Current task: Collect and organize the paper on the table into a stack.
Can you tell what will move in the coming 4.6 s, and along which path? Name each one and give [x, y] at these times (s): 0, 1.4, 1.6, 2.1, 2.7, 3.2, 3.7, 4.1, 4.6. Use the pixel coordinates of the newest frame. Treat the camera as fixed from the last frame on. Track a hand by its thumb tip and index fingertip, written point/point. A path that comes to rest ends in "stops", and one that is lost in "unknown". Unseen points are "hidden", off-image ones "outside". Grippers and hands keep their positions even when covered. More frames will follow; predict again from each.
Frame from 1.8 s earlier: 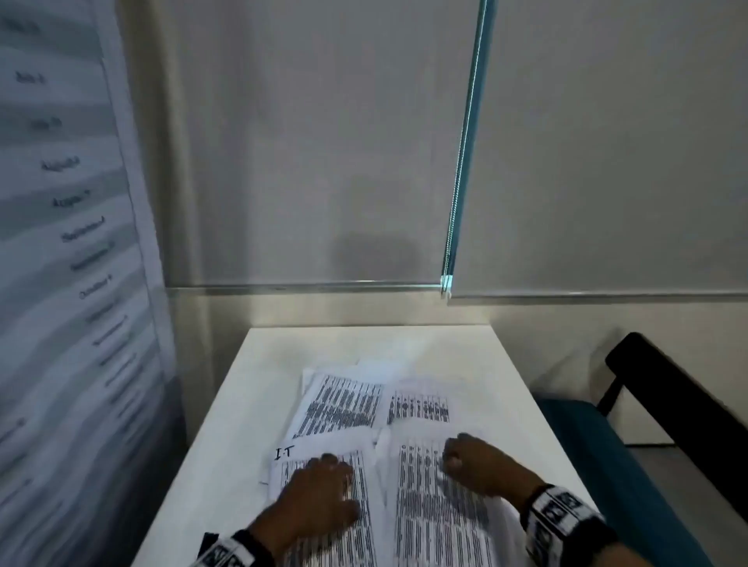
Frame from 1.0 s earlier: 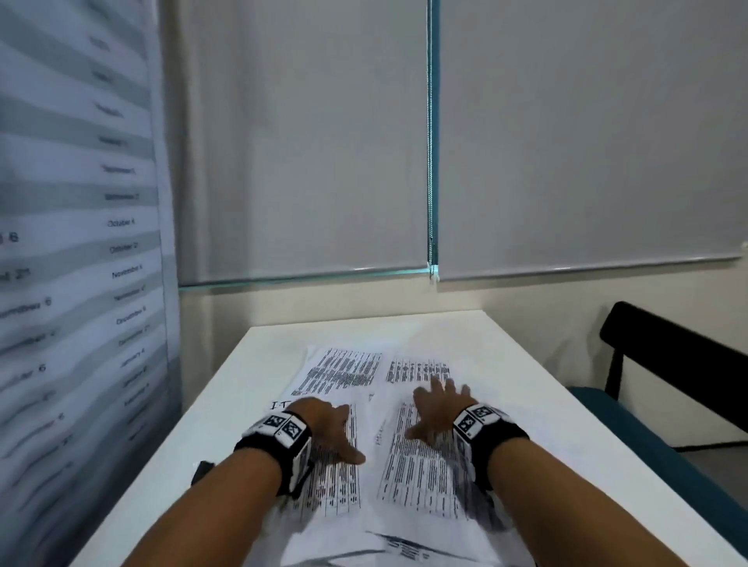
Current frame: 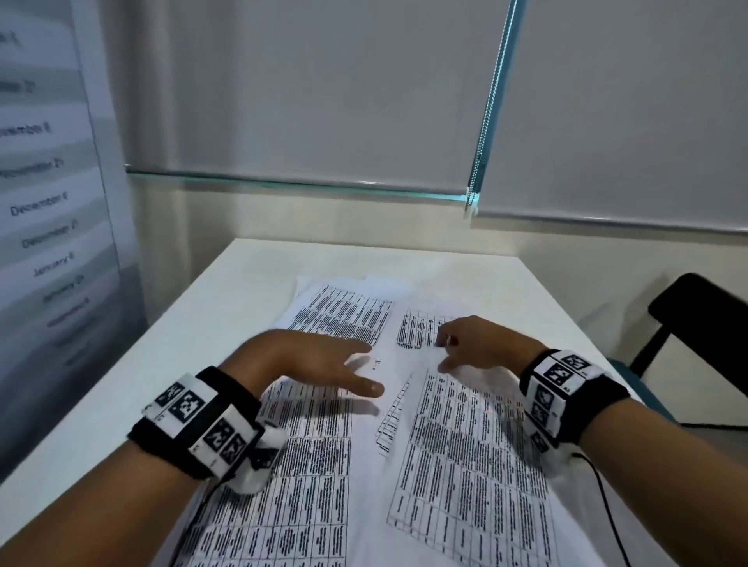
stack of printed sheets: [467, 468] [408, 364] [401, 358] [439, 265] [476, 325] [349, 447] [333, 364] [360, 322] [378, 267]
printed sheet marked I.T: [286, 479] [262, 482] [262, 482] [262, 482] [271, 478] [180, 508] [180, 371] hidden hidden
left hand: [380, 388]/[369, 342] [355, 442]/[335, 427] [351, 440]/[335, 421] [315, 364]/[324, 324] [275, 387]/[276, 355] [280, 325]/[284, 319] [263, 255]/[287, 246] [334, 245]/[329, 243] [333, 177]/[309, 159]
right hand: [439, 369]/[440, 351] [372, 312]/[380, 286] [378, 281]/[387, 284] [498, 179]/[502, 172] [541, 168]/[521, 182] [330, 333]/[337, 323] [368, 243]/[394, 245] [389, 172]/[411, 122] [457, 205]/[517, 142]

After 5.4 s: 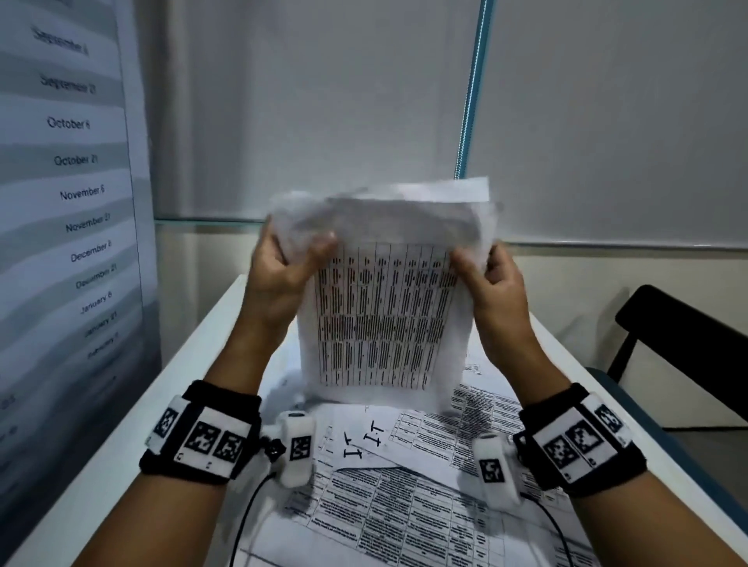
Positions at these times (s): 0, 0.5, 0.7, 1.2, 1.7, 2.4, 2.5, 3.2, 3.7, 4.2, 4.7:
stack of printed sheets: [383, 298] [352, 277] [299, 240] [273, 224] [267, 217] [262, 223] [260, 224] [252, 225] [248, 227] [245, 224] [279, 254]
printed sheet marked I.T: [462, 438] [462, 438] [455, 432] [445, 429] [417, 431] [419, 379] [436, 362] [423, 371] [407, 376] [426, 270] [388, 238]
left hand: [336, 239]/[320, 221] [320, 263]/[314, 261] [273, 233]/[266, 226] [252, 222]/[243, 224] [235, 216]/[228, 218] [227, 217]/[223, 217] [224, 219]/[218, 214] [217, 217]/[208, 210] [213, 219]/[207, 216] [219, 217]/[210, 216] [278, 234]/[275, 238]
right hand: [451, 253]/[455, 248] [430, 335]/[435, 335] [440, 382]/[445, 363] [435, 402]/[433, 373] [414, 382]/[416, 370] [439, 331]/[441, 314] [472, 303]/[472, 294] [411, 333]/[401, 323] [396, 351]/[378, 355] [502, 225]/[478, 217] [472, 203]/[473, 200]

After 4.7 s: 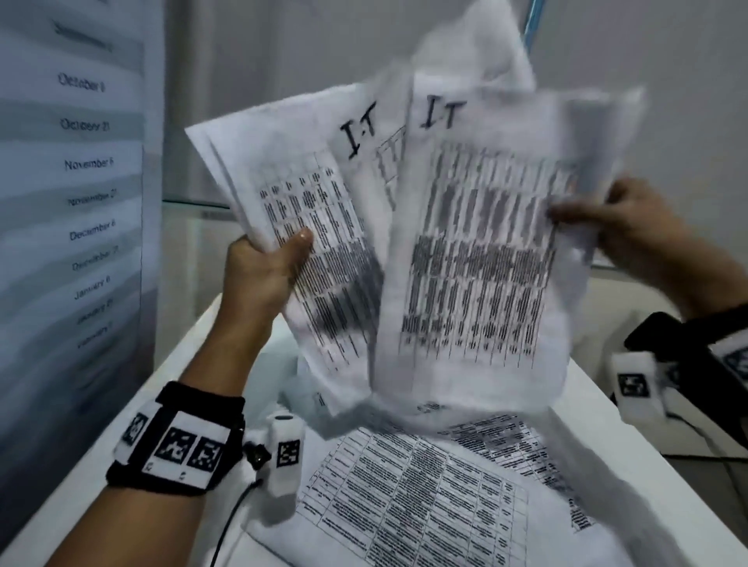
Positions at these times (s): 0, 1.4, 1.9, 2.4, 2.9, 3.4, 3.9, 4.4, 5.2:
stack of printed sheets: [310, 251] [411, 315] [431, 334] [423, 316] [350, 199] [350, 192] [363, 210] [395, 220] [403, 229]
printed sheet marked I.T: [491, 251] [441, 311] hidden hidden hidden hidden hidden hidden hidden
printed table sheet: [415, 500] [415, 500] [415, 500] [415, 500] [415, 500] [415, 498] [565, 517] [484, 501] [501, 496]
left hand: [311, 230]/[307, 234] [366, 258]/[335, 221] [398, 277]/[366, 242] [390, 298]/[383, 282] [323, 233]/[315, 231] [313, 217]/[306, 203] [321, 212]/[308, 211] [352, 229]/[333, 242] [366, 243]/[339, 268]
right hand: [540, 215]/[540, 212] [509, 276]/[502, 285] [498, 275]/[506, 266] [479, 315]/[473, 305] [436, 401]/[446, 407] [402, 435]/[405, 424] [532, 459]/[534, 440] [456, 467]/[422, 418] [451, 464]/[433, 417]

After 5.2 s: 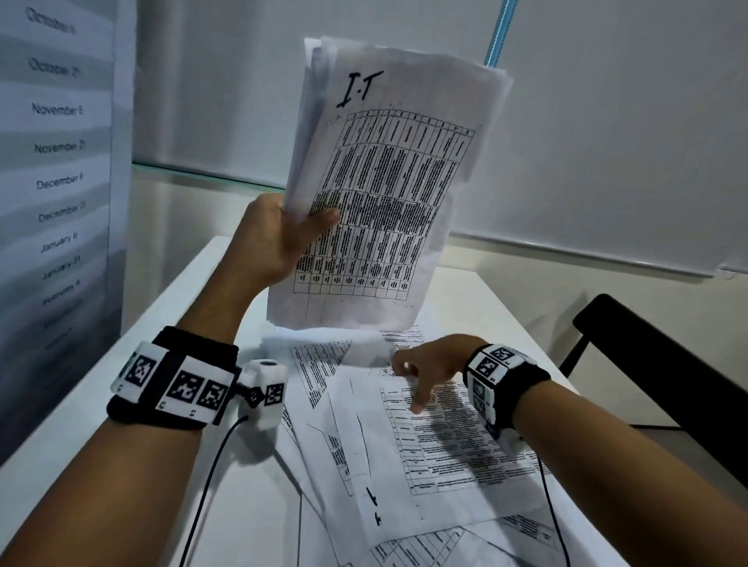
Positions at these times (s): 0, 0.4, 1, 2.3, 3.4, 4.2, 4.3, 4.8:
stack of printed sheets: [380, 193] [363, 195] [408, 255] [283, 207] [237, 170] [250, 158] [291, 162] [407, 280]
printed table sheet: [456, 438] [452, 436] [421, 267] hidden hidden hidden hidden hidden
printed sheet marked I.T: [356, 468] [351, 426] [412, 99] hidden hidden hidden hidden hidden
printed table sheet: hidden hidden [442, 439] [422, 417] [369, 427] [417, 374] [417, 339] [428, 263]
left hand: [345, 202]/[318, 229] [334, 203]/[307, 225] [352, 235]/[350, 248] [248, 180]/[244, 180] [205, 145]/[172, 151] [217, 146]/[208, 171] [265, 176]/[254, 185] [350, 237]/[367, 242]
right hand: [414, 413]/[400, 376] [418, 387]/[417, 368] [484, 230]/[485, 220] [412, 356]/[419, 345] [387, 354]/[389, 356] [452, 280]/[454, 261] [483, 251]/[487, 196] [493, 196]/[477, 200]

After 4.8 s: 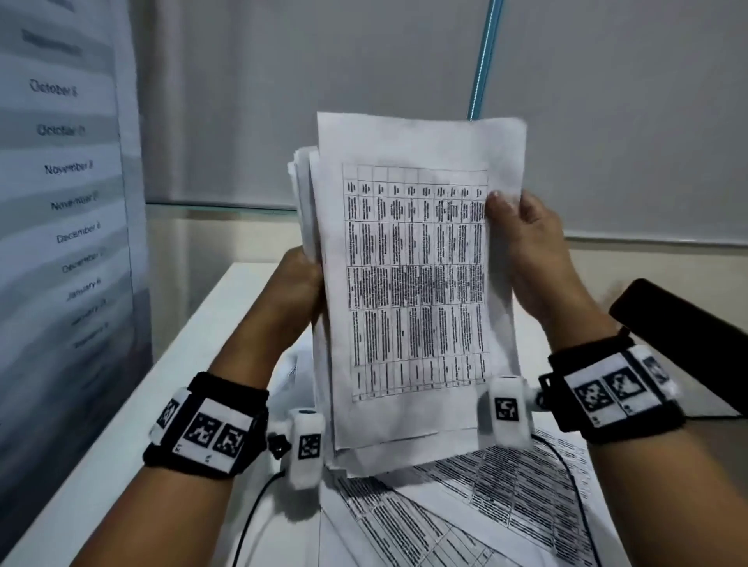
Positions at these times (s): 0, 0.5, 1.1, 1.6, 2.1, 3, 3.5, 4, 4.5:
stack of printed sheets: [411, 292] [404, 278] [386, 292] [286, 203] [270, 197] [269, 207] [238, 208] [395, 312] [401, 292]
printed sheet marked I.T: [508, 497] [508, 497] [508, 497] [491, 483] [428, 425] [358, 380] [364, 367] [396, 318] hidden
left hand: [349, 256]/[367, 258] [361, 238]/[353, 217] [361, 275]/[349, 268] [254, 196]/[228, 186] [218, 183]/[185, 187] [228, 191]/[228, 219] [195, 183]/[191, 222] [334, 273]/[338, 277] [354, 239]/[342, 222]
right hand: [492, 196]/[476, 202] [455, 242]/[493, 218] [461, 300]/[465, 284] [458, 427]/[461, 384] [428, 359]/[424, 360] [357, 353]/[350, 316] [397, 309]/[404, 315] [457, 227]/[446, 224] [467, 231]/[465, 255]

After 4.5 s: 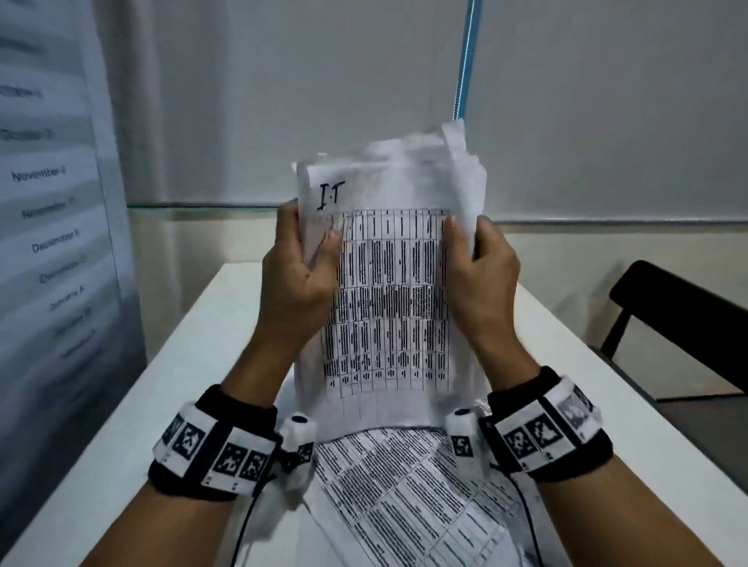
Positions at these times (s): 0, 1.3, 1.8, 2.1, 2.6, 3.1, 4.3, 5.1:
stack of printed sheets: [388, 286] [403, 285] [468, 242] [583, 188] [629, 188] [606, 196] [635, 197] [622, 201]
printed table sheet: [403, 497] [403, 497] [403, 497] [436, 498] [441, 438] [496, 371] [433, 311] [432, 405]
left hand: [335, 234]/[323, 217] [369, 283]/[367, 290] [400, 282]/[398, 271] [457, 424]/[458, 389] [439, 394]/[425, 377] [448, 326]/[449, 321] [366, 255]/[357, 245] [424, 363]/[429, 356]
right hand: [454, 220]/[453, 245] [443, 279]/[440, 278] [519, 231]/[529, 262] [646, 188]/[644, 202] [742, 173]/[737, 186] [715, 165]/[709, 175] [736, 167]/[743, 184] [717, 168]/[728, 194]

